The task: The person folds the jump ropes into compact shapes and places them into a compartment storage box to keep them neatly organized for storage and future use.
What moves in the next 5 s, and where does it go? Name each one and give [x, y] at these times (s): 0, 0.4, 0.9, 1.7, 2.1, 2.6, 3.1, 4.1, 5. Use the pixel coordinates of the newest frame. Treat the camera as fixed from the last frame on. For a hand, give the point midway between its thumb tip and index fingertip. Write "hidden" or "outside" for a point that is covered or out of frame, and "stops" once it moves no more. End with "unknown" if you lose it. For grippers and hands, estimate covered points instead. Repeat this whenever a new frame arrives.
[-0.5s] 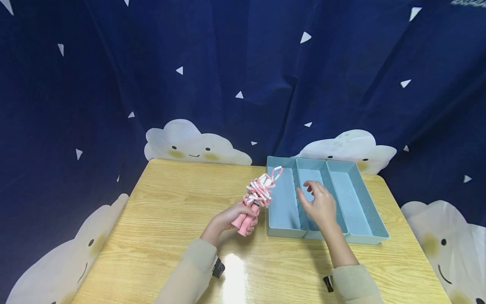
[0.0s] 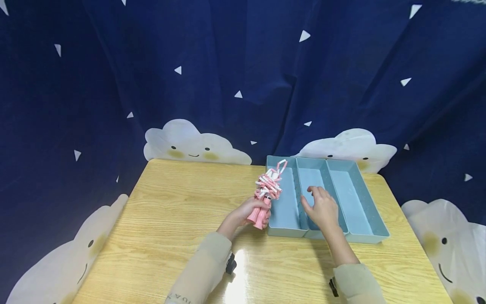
pink and white bundled jump rope: [265, 194] [272, 192] [278, 191] [284, 190] [285, 191] [285, 193] stops
left hand: [270, 209] [278, 205] [284, 201] [292, 200] [294, 199] [294, 200] [295, 202] [294, 204] [290, 201]
right hand: [307, 194] [304, 200] [304, 204] stops

